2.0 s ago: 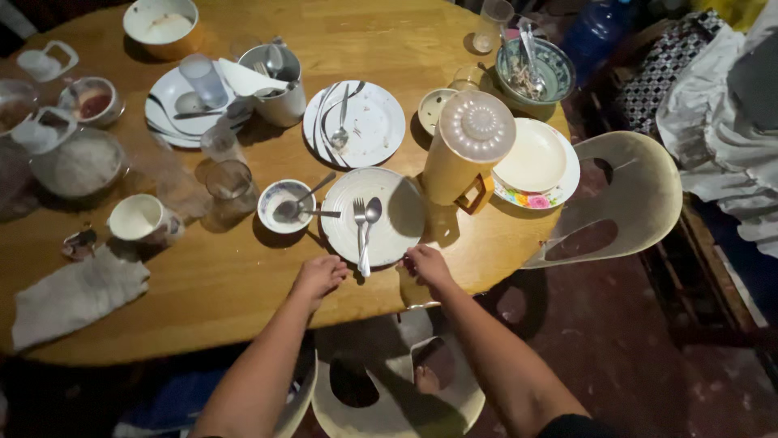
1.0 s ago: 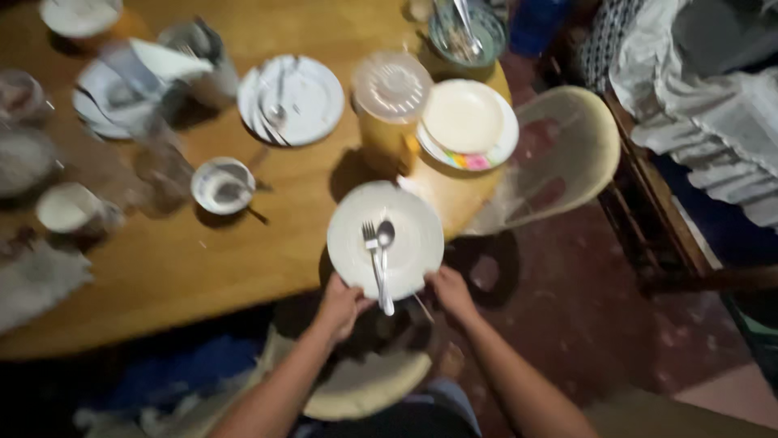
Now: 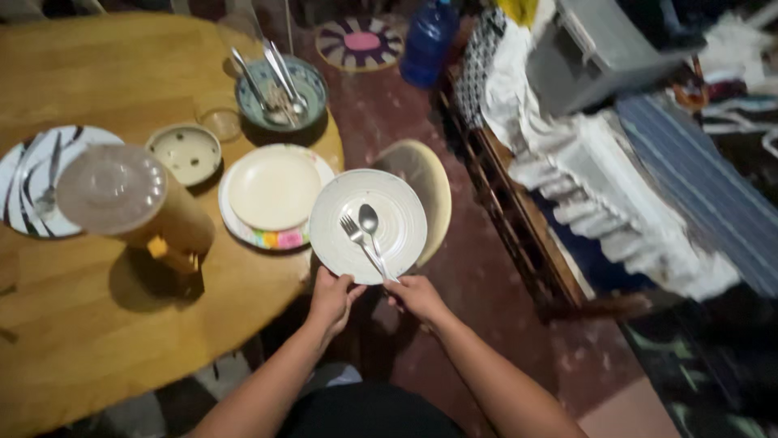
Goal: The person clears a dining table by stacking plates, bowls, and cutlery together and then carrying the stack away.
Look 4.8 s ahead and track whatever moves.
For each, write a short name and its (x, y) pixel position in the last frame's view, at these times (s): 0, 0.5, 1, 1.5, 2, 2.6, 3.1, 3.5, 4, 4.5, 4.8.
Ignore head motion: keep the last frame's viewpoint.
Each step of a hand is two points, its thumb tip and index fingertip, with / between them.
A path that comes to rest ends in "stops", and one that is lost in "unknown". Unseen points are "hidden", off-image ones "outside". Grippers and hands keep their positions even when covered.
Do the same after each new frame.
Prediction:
plain white ridged plate: (368, 226) (316, 179) (284, 152) (286, 133) (291, 154) (277, 127) (276, 121) (263, 105) (264, 146) (263, 170) (255, 168)
fork and spoon pair: (371, 241) (351, 163) (336, 112) (323, 112) (326, 136) (312, 121) (312, 115) (320, 99) (317, 99) (314, 103) (313, 108)
left hand: (351, 275)/(343, 258) (309, 229)/(297, 214) (285, 195)/(270, 191) (281, 167)/(271, 164) (282, 180)/(276, 172) (264, 144)/(261, 148) (264, 138)/(257, 139) (264, 123)/(246, 125) (265, 185)/(241, 177) (269, 218)/(245, 204) (262, 217)/(240, 204)
right hand: (387, 282)/(387, 294) (379, 192)/(380, 202) (366, 140)/(369, 150) (352, 135)/(358, 145) (357, 158)/(362, 167) (340, 145)/(345, 153) (337, 143)/(342, 154) (343, 133)/(347, 146) (343, 131)/(341, 142) (340, 130)/(347, 142) (340, 122)/(337, 128)

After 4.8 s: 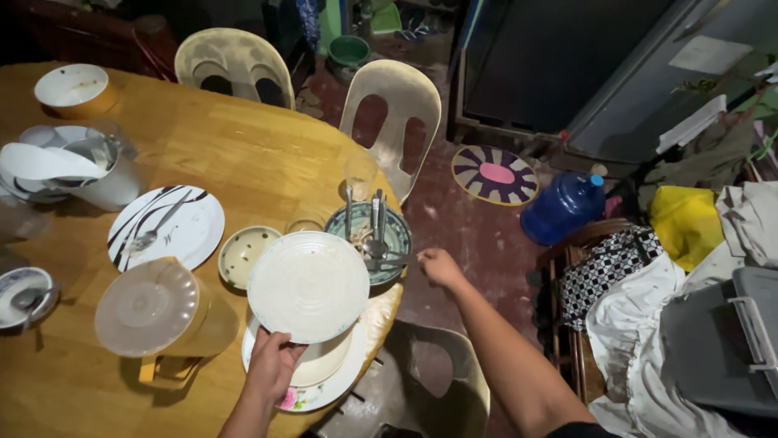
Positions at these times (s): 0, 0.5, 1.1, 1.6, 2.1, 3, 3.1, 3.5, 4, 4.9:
plain white ridged plate: (308, 287) (308, 273) (308, 291) (291, 351) (284, 389) (265, 416) (259, 423) (272, 390) (308, 348) (308, 348)
fork and spoon pair: (389, 259) (392, 243) stops
small cream plate: (316, 359) (316, 359) (316, 359) (316, 359) (316, 359) (321, 319) (324, 322) (318, 351) (311, 350) (306, 350)
left hand: (288, 336)/(280, 306) (287, 322)/(280, 293) (285, 339)/(278, 308) (264, 399)/(260, 371) outside/(250, 405) outside/(228, 429) outside/(220, 428) (256, 415)/(259, 389) (277, 401)/(289, 394) outside
right hand: (419, 259)/(414, 261) (419, 239)/(426, 219) (413, 271)/(408, 268) (381, 308)/(376, 310) (367, 321)/(366, 329) (382, 308)/(381, 314) (383, 312)/(386, 316) (379, 340)/(382, 345) (370, 356)/(371, 370) outside

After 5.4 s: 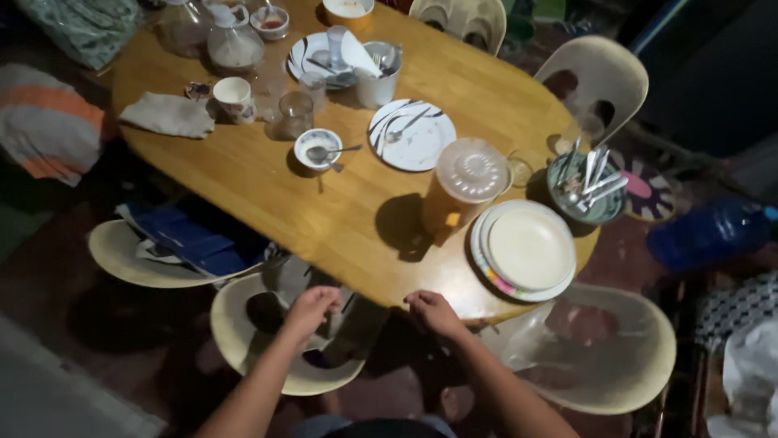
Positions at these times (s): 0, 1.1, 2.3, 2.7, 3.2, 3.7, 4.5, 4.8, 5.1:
white plate with black stripes: (412, 134) (412, 134) (379, 166) (346, 220) (350, 257) (366, 290) (489, 340) (527, 324) (548, 272)
metal spoon and fork: (402, 127) (402, 127) (370, 157) (336, 212) (339, 255) (354, 290) (475, 316) (553, 339) (633, 319)
left hand: (334, 292)/(339, 299) (316, 234)/(325, 234) (342, 217)/(349, 214) (315, 245)/(319, 240) (313, 276)/(314, 269) (316, 281)/(324, 277) (424, 320)/(427, 309) (461, 323)/(466, 301) (491, 298)/(498, 278)
right hand: (411, 297)/(406, 304) (362, 250)/(358, 250) (377, 209)/(368, 215) (348, 274)/(340, 279) (376, 305)/(377, 309) (403, 339)/(404, 341) (467, 308)/(473, 308) (554, 311)/(557, 310) (649, 316)/(646, 320)

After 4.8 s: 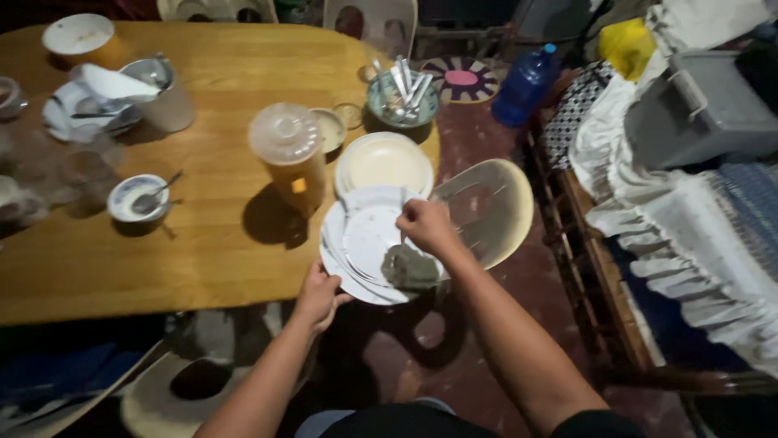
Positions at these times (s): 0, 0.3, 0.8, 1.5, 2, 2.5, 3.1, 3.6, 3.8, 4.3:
white plate with black stripes: (379, 245) (373, 193) (376, 160) (415, 136) (425, 140) (396, 129) (413, 112) (432, 96) stops
metal spoon and fork: (402, 243) (448, 192) (442, 164) (466, 129) (471, 120) (423, 114) (405, 98) (420, 89) (418, 80) (420, 87)
left hand: (341, 279)/(338, 257) (354, 242)/(353, 223) (360, 206)/(357, 190) (411, 191)/(394, 175) (426, 194)/(408, 187) (406, 177)/(384, 176) (417, 168)/(398, 168) (429, 156)/(411, 160) (432, 152)/(412, 156) (432, 149)/(409, 158)
right hand: (400, 222)/(405, 219) (466, 182)/(467, 187) (455, 163)/(454, 167) (477, 123)/(472, 128) (474, 116)/(469, 122) (423, 108)/(419, 114) (404, 104)/(399, 106) (415, 100)/(410, 101) (412, 89)/(407, 90) (414, 100)/(411, 100)

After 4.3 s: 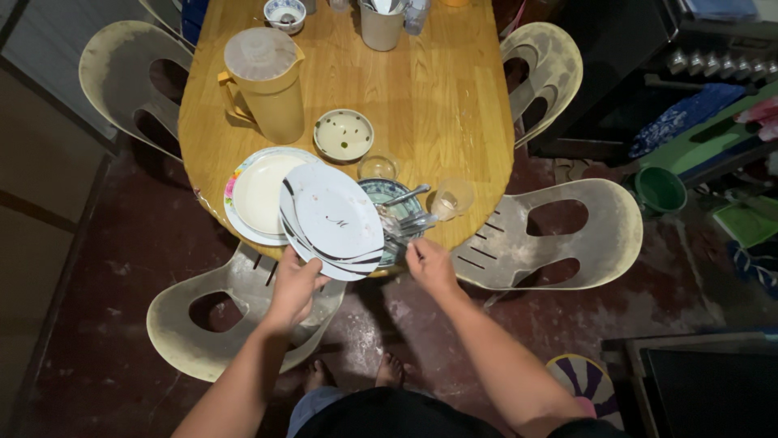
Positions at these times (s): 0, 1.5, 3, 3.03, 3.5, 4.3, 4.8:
white plate with black stripes: (332, 221) (350, 197) (363, 189) (363, 190) (362, 182) (364, 186) (359, 182)
metal spoon and fork: (399, 237) (415, 204) (413, 226) (414, 222) (414, 228) (399, 223) (401, 217)
left hand: (321, 260)/(314, 236) (309, 219)/(308, 193) (311, 189)/(317, 170) (310, 189)/(317, 170) (307, 185)/(311, 164) stops
right hand: (409, 246)/(411, 244) (433, 223)/(431, 216) (429, 236)/(428, 230) (430, 235)/(430, 228) (430, 237)/(430, 231) (417, 230)/(414, 222) (417, 231)/(415, 222)

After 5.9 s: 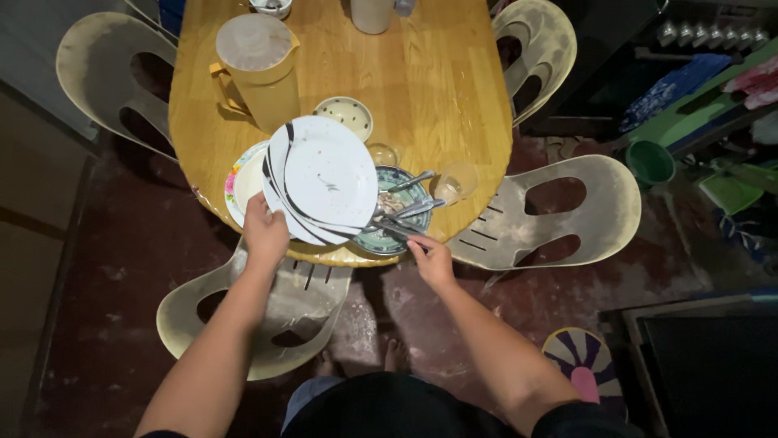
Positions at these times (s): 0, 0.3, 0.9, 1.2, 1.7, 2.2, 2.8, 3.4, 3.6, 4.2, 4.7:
small cream plate: (250, 181) (250, 181) (250, 181) (250, 181) (250, 181) (250, 181) (250, 181) (264, 145) (275, 128) (286, 111) (283, 129)
white plate with black stripes: (320, 180) (317, 192) (317, 195) (316, 195) (272, 193) (230, 213) (245, 241) (233, 241) (225, 253) (282, 189) (291, 192)
metal spoon and fork: (396, 232) (397, 233) (409, 240) (411, 238) (404, 227) stops
left hand: (279, 212)/(271, 190) (278, 224)/(270, 201) (278, 226)/(270, 205) (279, 226)/(270, 206) (247, 232)/(232, 217) (207, 258)/(195, 244) (195, 275)/(196, 260) (190, 285)/(187, 272) (184, 300)/(180, 288) (257, 227)/(257, 220) (260, 229)/(259, 225)
right hand: (410, 244)/(410, 239) (416, 244)/(415, 238) (422, 245)/(418, 242) (423, 243)/(421, 239) (421, 242)/(421, 236) (395, 284)/(403, 290) (350, 184)/(352, 186) (331, 173)/(333, 178) (337, 151)/(343, 151) (346, 153)/(353, 159) (345, 157)/(347, 159)

